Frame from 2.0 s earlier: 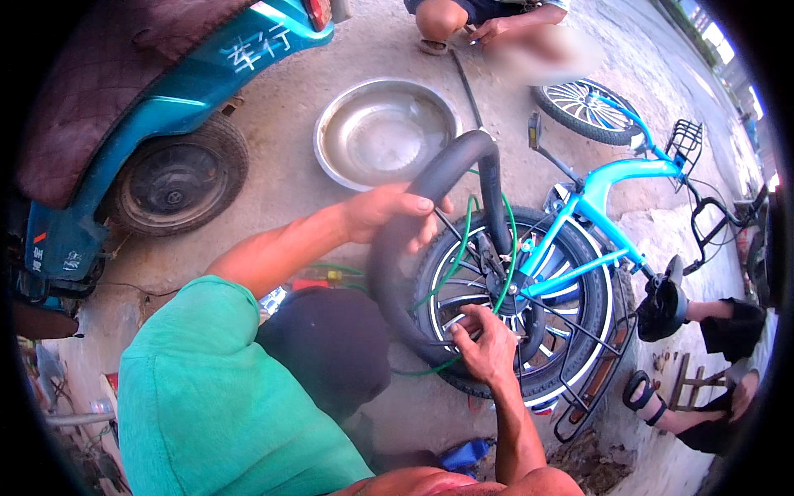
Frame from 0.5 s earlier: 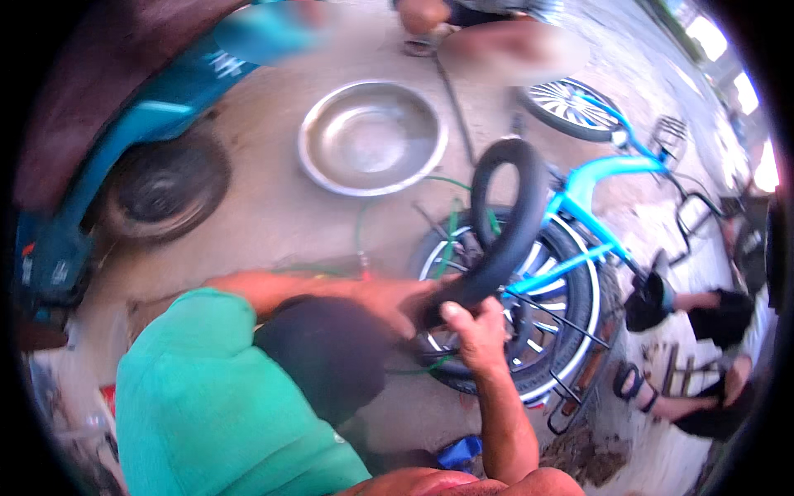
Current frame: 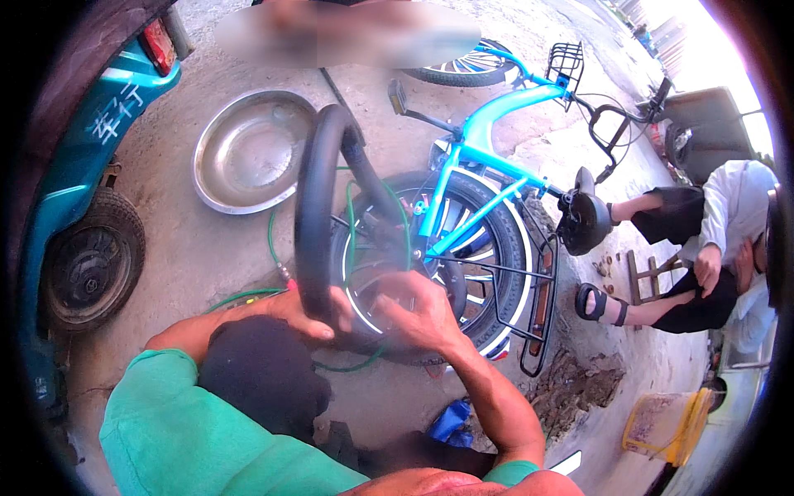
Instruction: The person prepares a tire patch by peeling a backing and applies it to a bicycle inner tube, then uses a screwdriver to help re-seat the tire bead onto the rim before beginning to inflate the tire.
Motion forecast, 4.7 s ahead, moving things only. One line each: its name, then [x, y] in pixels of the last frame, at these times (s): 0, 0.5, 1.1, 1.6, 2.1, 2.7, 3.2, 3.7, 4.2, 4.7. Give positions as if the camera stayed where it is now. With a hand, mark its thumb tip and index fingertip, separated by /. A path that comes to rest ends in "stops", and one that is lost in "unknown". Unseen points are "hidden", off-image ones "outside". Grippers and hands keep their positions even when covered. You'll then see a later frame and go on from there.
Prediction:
black bicycle inner tube: [314, 236] [260, 264] [268, 296] [245, 228] [302, 326] [324, 337] [333, 342] [339, 357] [343, 368] [340, 368]
small metal pliers: hidden hidden hidden hidden hidden [434, 296] [432, 296] [423, 335] [212, 282] [187, 335]
left hand: [329, 336]/[349, 317] [304, 338]/[326, 317] [266, 357]/[264, 345] [399, 350]/[436, 293] [472, 341]/[468, 311] [429, 315]/[412, 300] [429, 312]/[411, 303] [412, 352]/[401, 336] [226, 285]/[229, 281] [179, 322]/[174, 328]
right hand: [384, 301]/[385, 283] [412, 312]/[415, 296] [443, 309]/[449, 295] [441, 308]/[449, 300] [436, 309]/[444, 294] [444, 305]/[448, 301] [441, 304]/[447, 297] [437, 302]/[443, 288] [440, 295]/[446, 291] [450, 300]/[455, 287]

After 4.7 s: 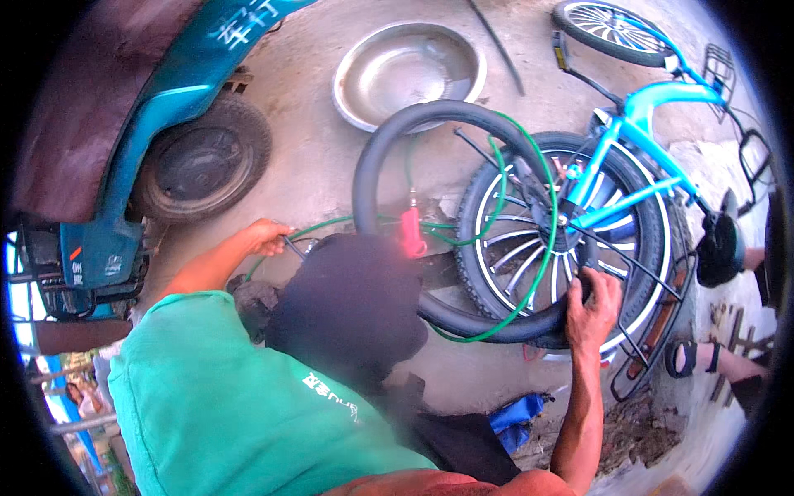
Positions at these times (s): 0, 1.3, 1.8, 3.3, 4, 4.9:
black bicycle inner tube: [444, 316] [430, 308] [437, 317] [461, 343] [461, 343] [441, 323]
small metal valve piece: hidden hidden hidden [578, 388] [545, 416] [575, 269]
left hand: [290, 232]/[283, 237] [384, 134]/[389, 95] [508, 274]/[542, 265] [491, 382]/[510, 376] [533, 382]/[547, 373] [575, 259]/[579, 255]
right hand: [577, 283]/[586, 270] [577, 282]/[575, 268] [569, 274]/[570, 260] [575, 393]/[580, 392] [554, 417]/[549, 415] [581, 284]/[588, 265]

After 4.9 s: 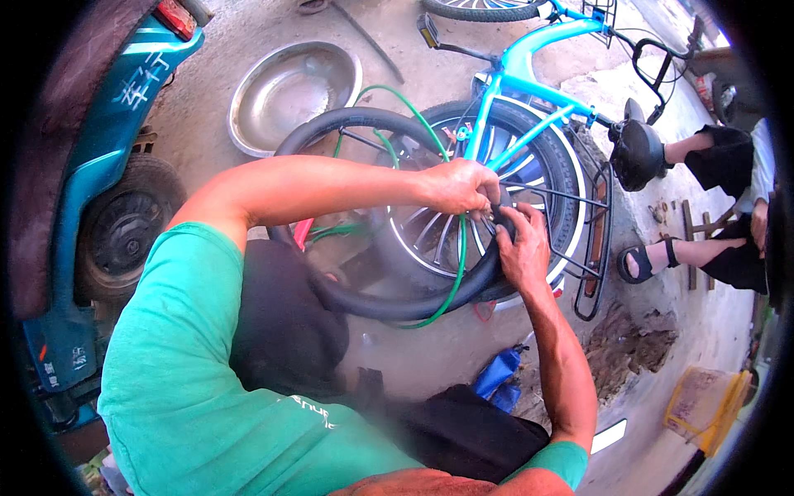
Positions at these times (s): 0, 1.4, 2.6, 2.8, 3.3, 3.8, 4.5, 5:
black bicycle inner tube: [378, 309] [383, 308] [395, 313] [398, 310] [400, 311] [401, 311] [393, 313] [393, 311]
left hand: [487, 208]/[491, 205] [479, 223]/[478, 212] stops
right hand: [505, 232]/[505, 212] [487, 229]/[493, 219] stops

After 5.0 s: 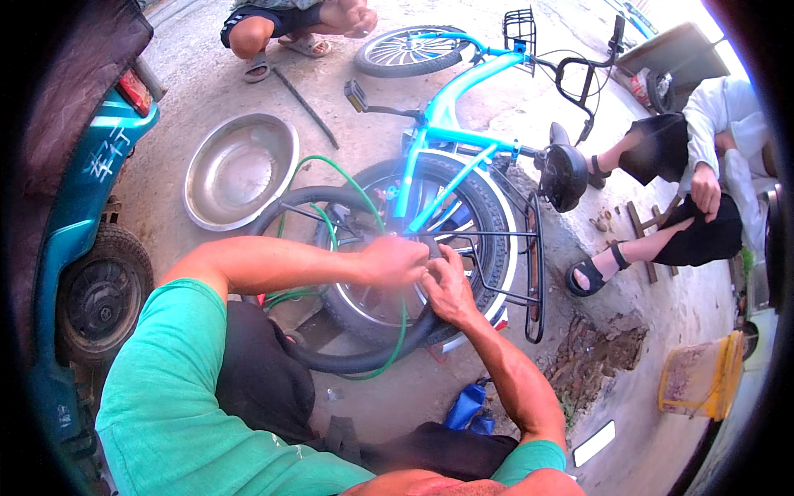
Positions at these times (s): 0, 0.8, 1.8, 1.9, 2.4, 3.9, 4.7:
black bicycle inner tube: [347, 365] [347, 363] [346, 364] [345, 364] [345, 364] [372, 362] [375, 358]
left hand: [419, 271]/[415, 262] [420, 271]/[417, 261] [420, 269]/[416, 260] [418, 270]/[416, 261] [419, 270]/[416, 261] [429, 269]/[423, 262] [432, 270]/[433, 262]

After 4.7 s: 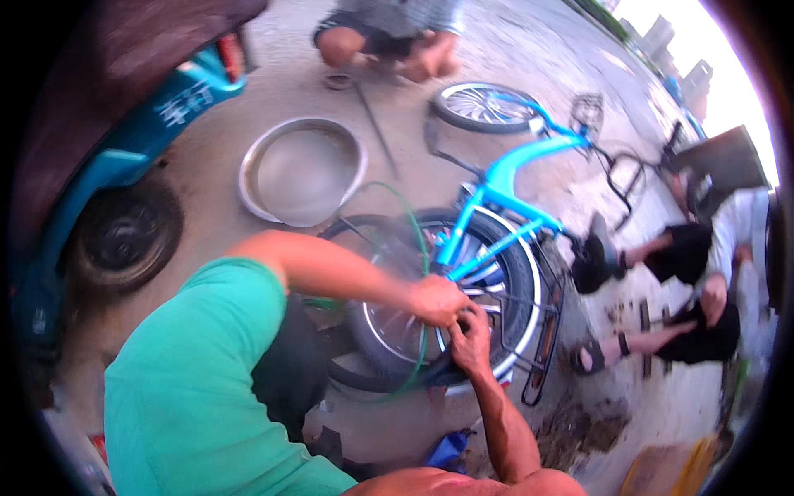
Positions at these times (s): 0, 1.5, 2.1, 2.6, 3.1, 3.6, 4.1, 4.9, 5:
black bicycle inner tube: [378, 383] [350, 375] stops

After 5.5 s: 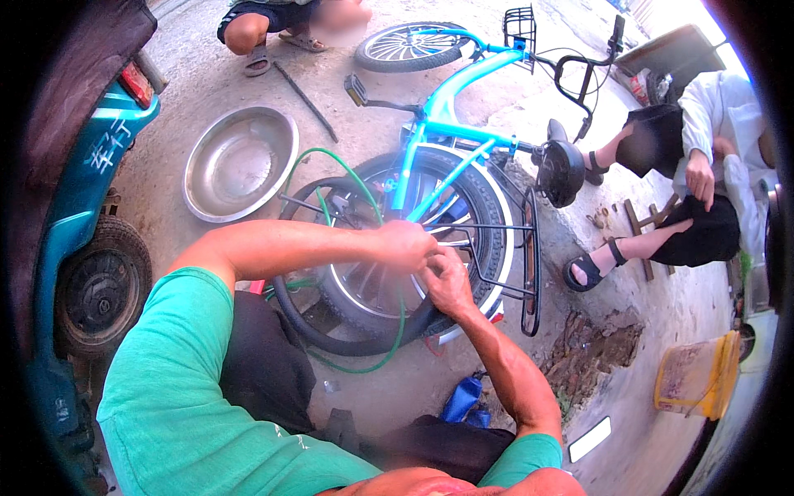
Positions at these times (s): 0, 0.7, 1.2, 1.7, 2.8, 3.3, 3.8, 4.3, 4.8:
black bicycle inner tube: [350, 348] [318, 340] [342, 350] [347, 353] [357, 346] [355, 347] [358, 353] [353, 346] [341, 341]
green air hose with red nozzle: [377, 211] [377, 211] [377, 211] [391, 233] [388, 213] [384, 207] [390, 209] [390, 214] [405, 231]
left hand: [417, 264]/[419, 255] [422, 240]/[423, 234] [488, 275]/[496, 258] [347, 170]/[345, 167] [305, 189]/[308, 179] [258, 187]/[262, 180] [214, 273]/[218, 268] [187, 285]/[191, 281] [153, 299]/[150, 295]
right hand: [421, 267]/[422, 259] [415, 276]/[424, 253] [421, 308]/[425, 286] [438, 267]/[444, 255] [452, 248]/[455, 248] [443, 263]/[446, 260] [448, 263]/[451, 258] [452, 257]/[455, 253] [448, 263]/[458, 255]

